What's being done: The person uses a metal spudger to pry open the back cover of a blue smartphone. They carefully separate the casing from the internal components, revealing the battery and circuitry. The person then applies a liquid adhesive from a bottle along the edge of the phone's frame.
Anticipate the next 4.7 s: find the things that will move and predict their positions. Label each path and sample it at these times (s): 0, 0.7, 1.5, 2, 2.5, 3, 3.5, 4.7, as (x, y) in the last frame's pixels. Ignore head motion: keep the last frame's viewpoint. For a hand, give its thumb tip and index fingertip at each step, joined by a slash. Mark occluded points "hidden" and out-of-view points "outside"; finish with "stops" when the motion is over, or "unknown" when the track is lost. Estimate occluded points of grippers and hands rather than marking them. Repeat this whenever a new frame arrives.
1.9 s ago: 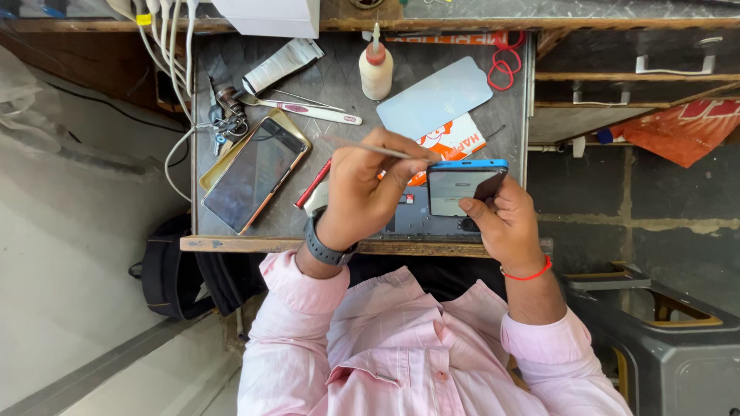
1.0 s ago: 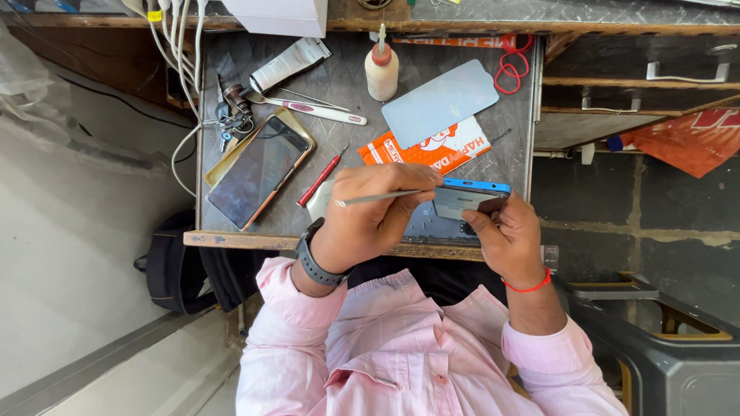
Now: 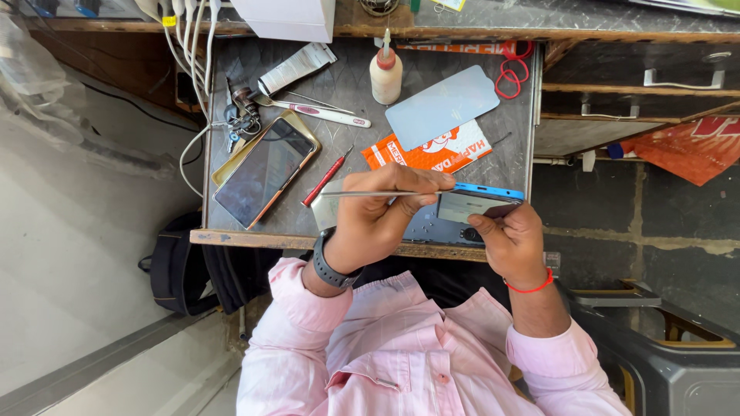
blue smartphone: (478, 203) (482, 207) (477, 202) (486, 184) (481, 186) (494, 182) (509, 188) (515, 186)
metal spudger: (385, 193) (374, 199) (384, 200) (400, 205) (425, 235) (433, 238) (444, 261) (397, 259)
left hand: (430, 193)/(427, 191) (423, 195)/(419, 196) (431, 184)/(425, 179) (424, 187)/(433, 180) (459, 228)/(459, 210) (467, 235)/(460, 223) (475, 261)/(467, 232) (426, 245)/(418, 246)
right hand: (471, 217)/(474, 208) (474, 220)/(479, 204) (471, 220)/(472, 199) (485, 198)/(497, 152) (466, 209)/(496, 143) (481, 211)/(507, 139) (514, 204)/(519, 135) (514, 203)/(533, 173)

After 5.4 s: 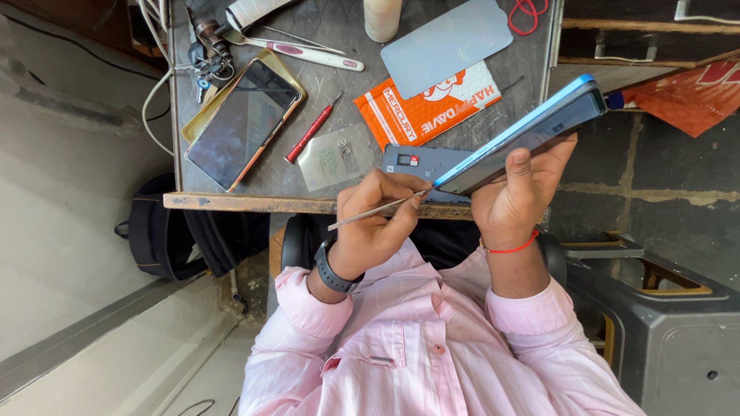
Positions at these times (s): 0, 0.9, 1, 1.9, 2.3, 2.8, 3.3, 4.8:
blue smartphone: (520, 138) (522, 139) (523, 139) (521, 133) (521, 131) (519, 131) (505, 127) (513, 144)
metal spudger: (379, 209) (399, 202) (378, 187) (377, 205) (376, 204) (383, 192) (378, 199) (426, 211)
left hand: (415, 198)/(405, 197) (423, 181)/(414, 177) (412, 176)/(407, 175) (413, 192)/(404, 196) (412, 191)/(405, 195) (417, 170)/(407, 173) (412, 177)/(401, 178) (459, 210)/(468, 174)
right hand: (521, 155)/(548, 113) (513, 161)/(545, 122) (518, 159)/(546, 119) (534, 149)/(533, 108) (534, 144)/(530, 115) (528, 143)/(547, 107) (512, 137)/(536, 95) (506, 172)/(519, 98)

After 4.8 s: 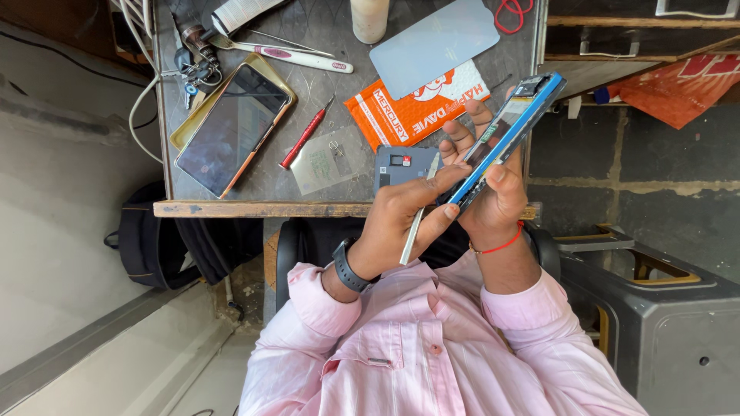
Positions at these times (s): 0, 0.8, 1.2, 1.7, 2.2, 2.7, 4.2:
blue smartphone: (504, 141) (513, 151) (517, 157) (519, 157) (515, 155) (515, 155) (500, 143)
metal spudger: (420, 210) (427, 220) (426, 223) (411, 221) (405, 262) (406, 262) (427, 213)
left hand: (453, 208)/(461, 172) (465, 223)/(468, 181) (465, 230)/(467, 188) (461, 233)/(448, 191) (443, 228)/(443, 224) (442, 223)/(441, 223) (449, 220)/(452, 187)
right hand: (498, 169)/(508, 95) (508, 181)/(519, 94) (503, 194)/(529, 95) (493, 191)/(543, 102) (484, 188)/(548, 111) (484, 188)/(550, 111) (511, 162)/(488, 102)

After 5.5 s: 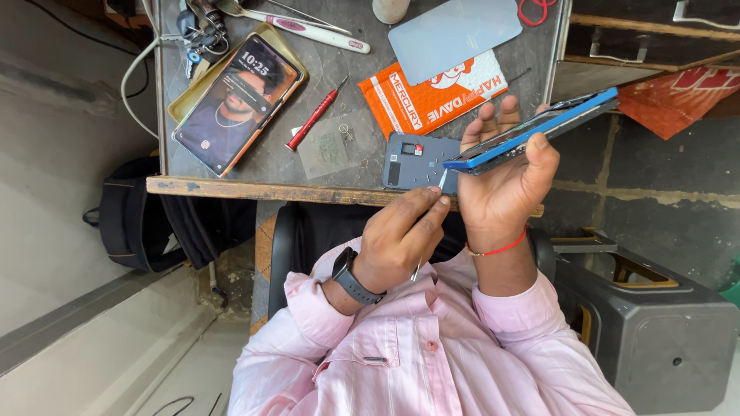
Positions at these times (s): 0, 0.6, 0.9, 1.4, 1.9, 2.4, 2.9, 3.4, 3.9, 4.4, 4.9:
blue smartphone: (532, 132) (517, 119) (515, 127) (501, 126) (435, 181) (410, 175) (457, 86) (502, 119) (503, 120) (503, 118) (501, 114)
metal spudger: (429, 222) (425, 213) (392, 216) (360, 181) (368, 188) (356, 181) (362, 159) (374, 185) (379, 210) (379, 212) (437, 184)
left hand: (437, 213)/(445, 196) (431, 208)/(437, 187) (416, 206)/(430, 189) (392, 187)/(400, 142) (405, 190)/(419, 159) (395, 169)/(399, 129) (392, 136)/(389, 104) (381, 196)/(417, 156) (408, 202)/(416, 193) (410, 194)/(422, 181) (448, 169)/(461, 142)
right hand: (539, 138)/(540, 108) (542, 118)/(522, 98) (552, 128)/(506, 93) (454, 169)/(562, 73) (434, 195)/(462, 134) (434, 201)/(412, 132) (526, 147)/(526, 88) (510, 139)/(514, 88) (507, 136)/(516, 92) (506, 132)/(516, 90) (491, 136)/(522, 76)

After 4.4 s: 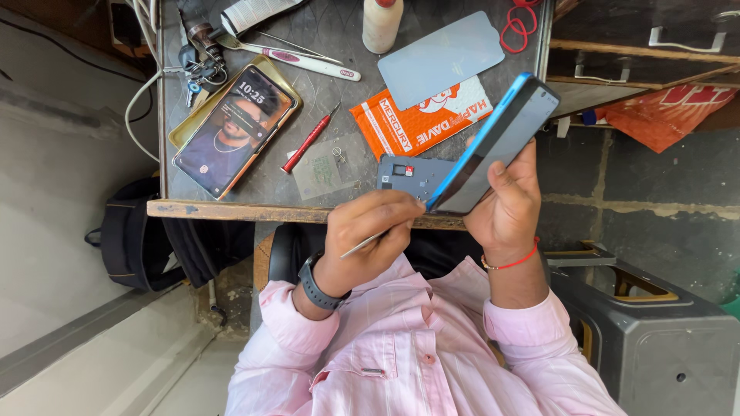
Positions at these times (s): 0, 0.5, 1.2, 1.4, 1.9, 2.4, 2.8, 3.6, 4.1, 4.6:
blue smartphone: (493, 146) (490, 143) (490, 142) (489, 143) (484, 143) (471, 148) (487, 143) (504, 176) (518, 187) (521, 193)
metal spudger: (376, 237) (431, 211) (415, 184) (446, 190) (445, 187) (388, 145) (445, 198) (391, 203) stops
left hand: (406, 219)/(417, 208) (442, 196)/(453, 172) (434, 160)/(453, 137) (454, 170)/(469, 145) (450, 167)/(466, 135) (425, 133)/(439, 120) (451, 196)/(466, 168) (409, 178)/(415, 164) (406, 181)/(412, 169) (408, 183)/(412, 171)
right hand: (496, 159)/(505, 119) (481, 164)/(510, 106) (479, 162)/(512, 106) (475, 165)/(507, 105) (471, 169)/(499, 114) (468, 170)/(488, 116) (471, 172)/(496, 113) (505, 155)/(449, 140) (523, 166)/(455, 156) (531, 173)/(460, 166)

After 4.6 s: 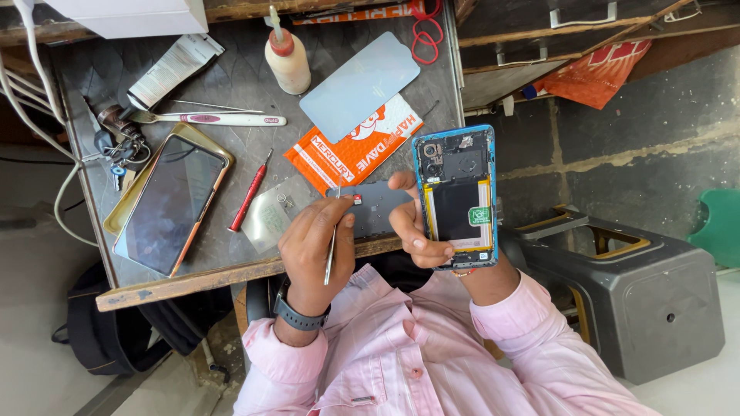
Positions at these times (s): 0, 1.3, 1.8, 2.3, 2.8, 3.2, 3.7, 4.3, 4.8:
blue smartphone: (456, 196) (403, 188) (407, 185) (407, 181) (416, 174) (469, 178) (467, 182) (476, 178) (478, 177)
metal spudger: (332, 239) (356, 224) (364, 216) (366, 207) (378, 212) (408, 255) (419, 263) (473, 281) (494, 239)
left hand: (348, 213)/(347, 202) (387, 221)/(383, 187) (375, 231)/(381, 180) (373, 221)/(375, 178) (387, 225)/(389, 178) (428, 245)/(435, 219) (448, 259)/(447, 246) (469, 283)/(495, 264) (475, 272)/(498, 252)
right hand: (461, 175)/(391, 186) (423, 184)/(399, 145) (415, 193)/(407, 155) (412, 193)/(401, 151) (436, 178)/(411, 141) (476, 167)/(417, 152) (466, 169)/(409, 162) (478, 170)/(422, 160) (438, 156)/(436, 193)

